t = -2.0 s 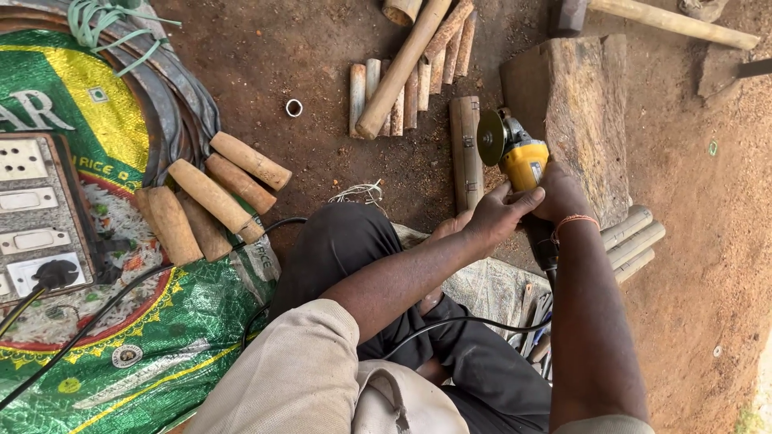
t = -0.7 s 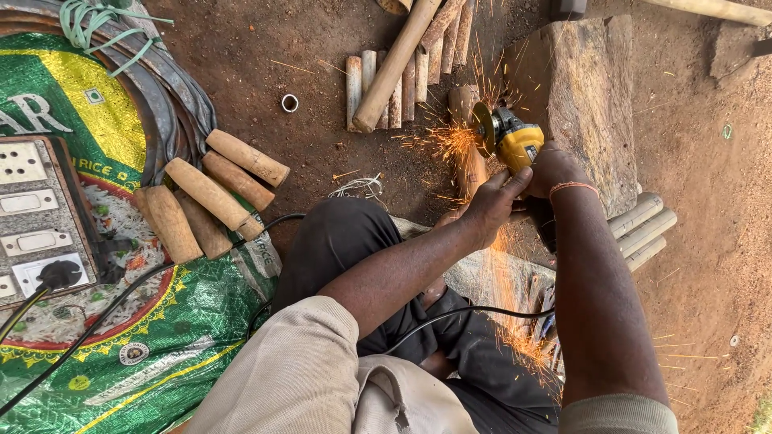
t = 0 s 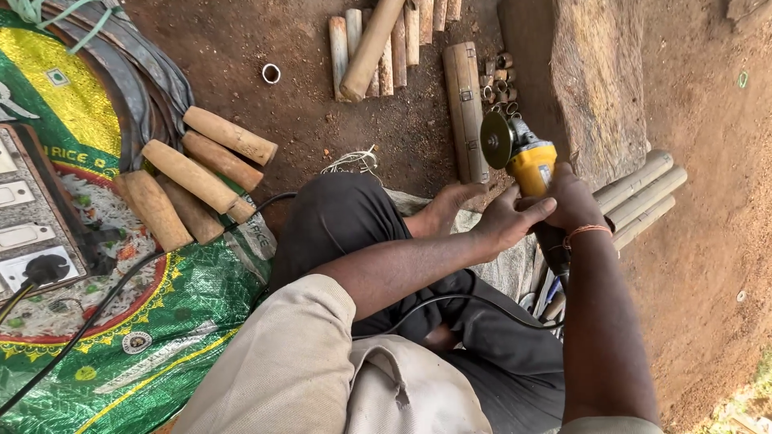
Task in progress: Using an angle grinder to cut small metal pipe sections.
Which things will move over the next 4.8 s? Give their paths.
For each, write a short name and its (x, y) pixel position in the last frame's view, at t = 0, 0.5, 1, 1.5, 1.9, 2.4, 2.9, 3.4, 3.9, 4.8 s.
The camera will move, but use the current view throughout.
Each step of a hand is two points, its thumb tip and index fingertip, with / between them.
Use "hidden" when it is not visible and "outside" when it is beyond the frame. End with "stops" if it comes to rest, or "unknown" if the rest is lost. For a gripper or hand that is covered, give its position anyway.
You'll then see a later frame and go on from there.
yellow and black angle grinder: (533, 172) (529, 172) (529, 174) (527, 173) (525, 171) (526, 170) (511, 175) (528, 168) (531, 169) (623, 213)
left hand: (552, 204)/(535, 191) (546, 202)/(529, 195) (545, 201)/(532, 193) (540, 198)/(530, 196) (538, 198)/(527, 193) (536, 196)/(527, 192) (523, 202)/(523, 202) (537, 191)/(535, 192) (538, 192)/(535, 191) (590, 270)/(584, 206)
right hand: (518, 206)/(557, 181) (512, 208)/(552, 181) (516, 212)/(554, 184) (524, 209)/(554, 179) (521, 210)/(552, 177) (524, 203)/(538, 176) (513, 202)/(529, 190) (526, 203)/(555, 172) (526, 206)/(558, 174) (589, 232)/(599, 207)

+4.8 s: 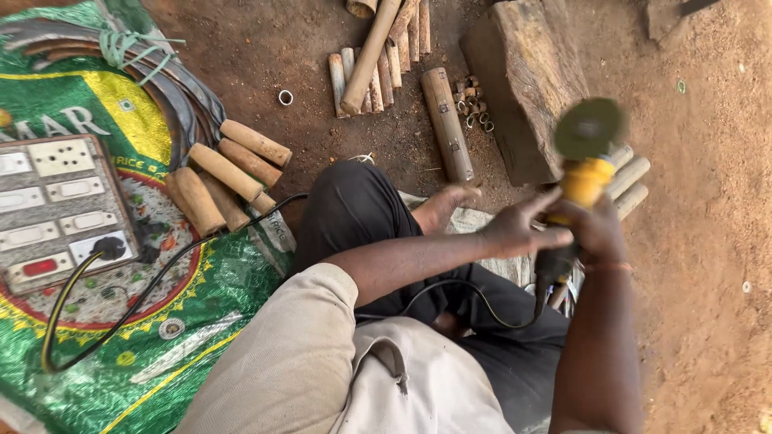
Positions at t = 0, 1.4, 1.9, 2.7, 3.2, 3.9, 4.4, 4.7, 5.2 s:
yellow and black angle grinder: (583, 187) (503, 205) (495, 195) (510, 202) (610, 350) (609, 351) (633, 355) (623, 341) (566, 284)
left hand: (563, 237)/(552, 189) (520, 224)/(508, 222) (508, 206)/(504, 213) (518, 220)/(509, 214) (539, 378)/(542, 363) (414, 394)/(413, 387) (436, 401)/(436, 389) (442, 391)/(440, 377) (538, 320)/(508, 307)
right hand: (557, 207)/(564, 187) (495, 234)/(521, 213) (496, 227)/(516, 204) (507, 228)/(529, 210) (604, 357)/(586, 327) (605, 353)/(590, 330) (630, 355)/(613, 334) (615, 343)/(596, 323) (552, 299)/(562, 267)

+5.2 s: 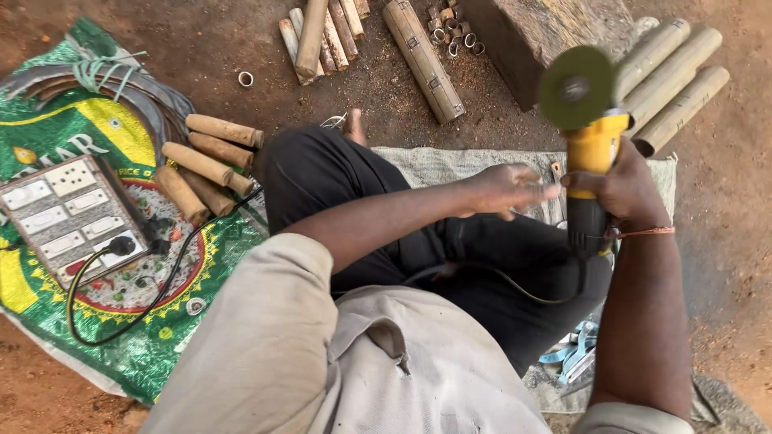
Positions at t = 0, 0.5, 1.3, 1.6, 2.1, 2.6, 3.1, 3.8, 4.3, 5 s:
yellow and black angle grinder: (591, 154) (503, 129) (527, 133) stops
left hand: (554, 206)/(534, 204) (510, 142)/(513, 142) (537, 141)/(539, 149) (538, 143)/(541, 152) stops
right hand: (571, 177)/(586, 137) (499, 169)/(524, 129) (529, 168)/(549, 131) (531, 174)/(556, 136) stops

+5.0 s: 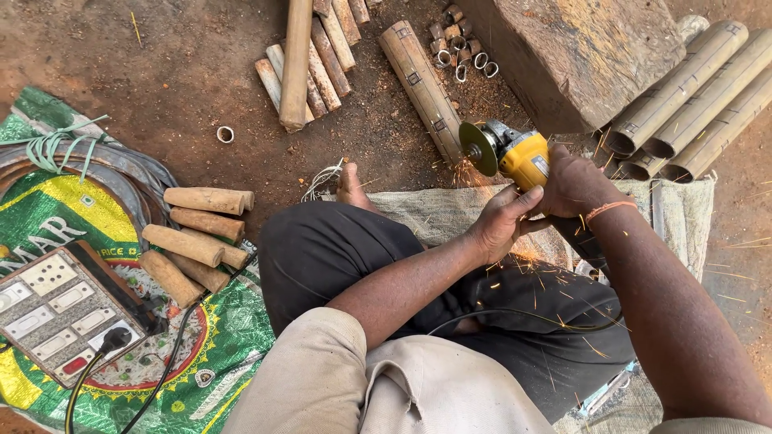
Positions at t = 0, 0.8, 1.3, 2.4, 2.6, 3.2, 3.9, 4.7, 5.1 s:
yellow and black angle grinder: (527, 163) (528, 162) (524, 157) (521, 157) (540, 156) (531, 163) (527, 161) (578, 164) (558, 156)
tan metal pipe with black markings: (425, 93) (425, 93) (425, 93) (425, 93) (425, 93) (425, 93) (425, 93) (425, 93) (417, 72)
left hand: (536, 188)/(545, 186) (537, 186)/(546, 184) (535, 184)/(545, 180) (532, 182)/(545, 178) (546, 189)/(555, 177) (540, 190)/(546, 187) (534, 189)/(547, 190) (426, 58)/(414, 79) (417, 42)/(383, 47)
right hand: (531, 204)/(558, 158) (533, 208)/(559, 158) (528, 207)/(556, 161) (529, 205)/(556, 158) (543, 199)/(578, 153) (542, 207)/(565, 163) (535, 204)/(563, 162) (563, 203)/(604, 155) (550, 196)/(585, 141)

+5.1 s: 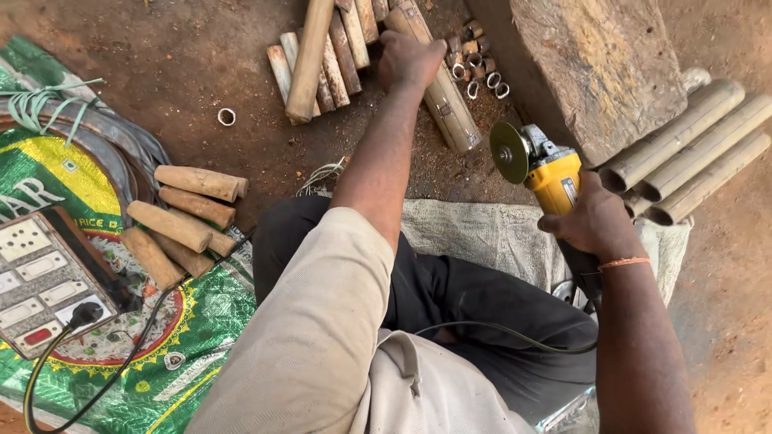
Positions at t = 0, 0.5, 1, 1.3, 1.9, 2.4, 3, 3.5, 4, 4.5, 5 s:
yellow and black angle grinder: (557, 188) (538, 168) (530, 166) (530, 161) (533, 160) (531, 160) (538, 160) (651, 175) (593, 181) (578, 171) (603, 177)
left hand: (438, 46)/(400, 43) (550, 212)/(519, 237) (539, 191)/(534, 193) (538, 189)/(536, 192) (541, 189)/(541, 189) (538, 185)/(544, 185) (545, 191)/(547, 182) (629, 245)/(622, 208) (477, 122)/(450, 112) (477, 114)/(460, 99) (473, 19)/(446, 27)
right hand: (544, 225)/(584, 178) (524, 201)/(568, 171) (537, 211)/(562, 170) (534, 207)/(562, 166) (539, 207)/(568, 165) (546, 206)/(569, 159) (541, 196)/(568, 162) (606, 211)/(670, 186) (568, 218)/(612, 192) (555, 211)/(596, 181) (574, 208)/(618, 175)

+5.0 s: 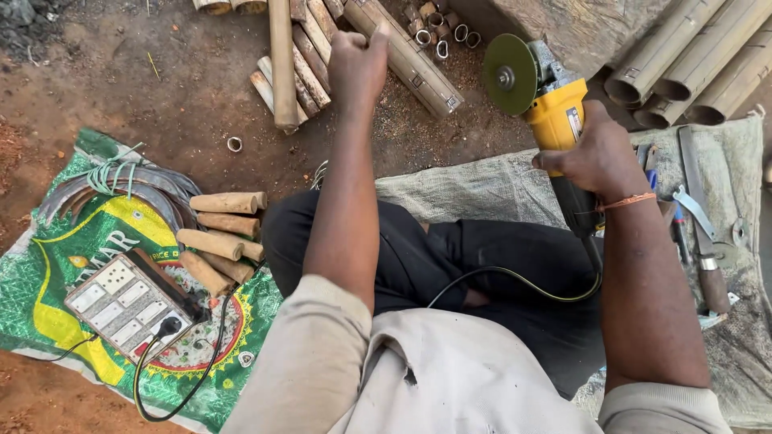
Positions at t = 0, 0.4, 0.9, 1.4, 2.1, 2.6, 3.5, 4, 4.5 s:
yellow and black angle grinder: (560, 127) (559, 127) (547, 126) (541, 121) (583, 75) (652, 59) (644, 84) (618, 96) (547, 80)
tan metal pipe with black markings: (405, 55) (404, 55) (402, 63) (405, 57) (417, 8) stops
left hand: (386, 31)/(371, 46) (412, 53)/(369, 41) (414, 57)/(381, 56) (420, 47)/(383, 44) unknown
right hand: (540, 164)/(578, 120) (542, 169)/(579, 125) (537, 167)/(572, 120) (535, 167)/(573, 119) (553, 138)/(611, 88) (596, 144)/(664, 85) (597, 152)/(670, 92) (585, 160)/(647, 104) (551, 132)/(591, 72)

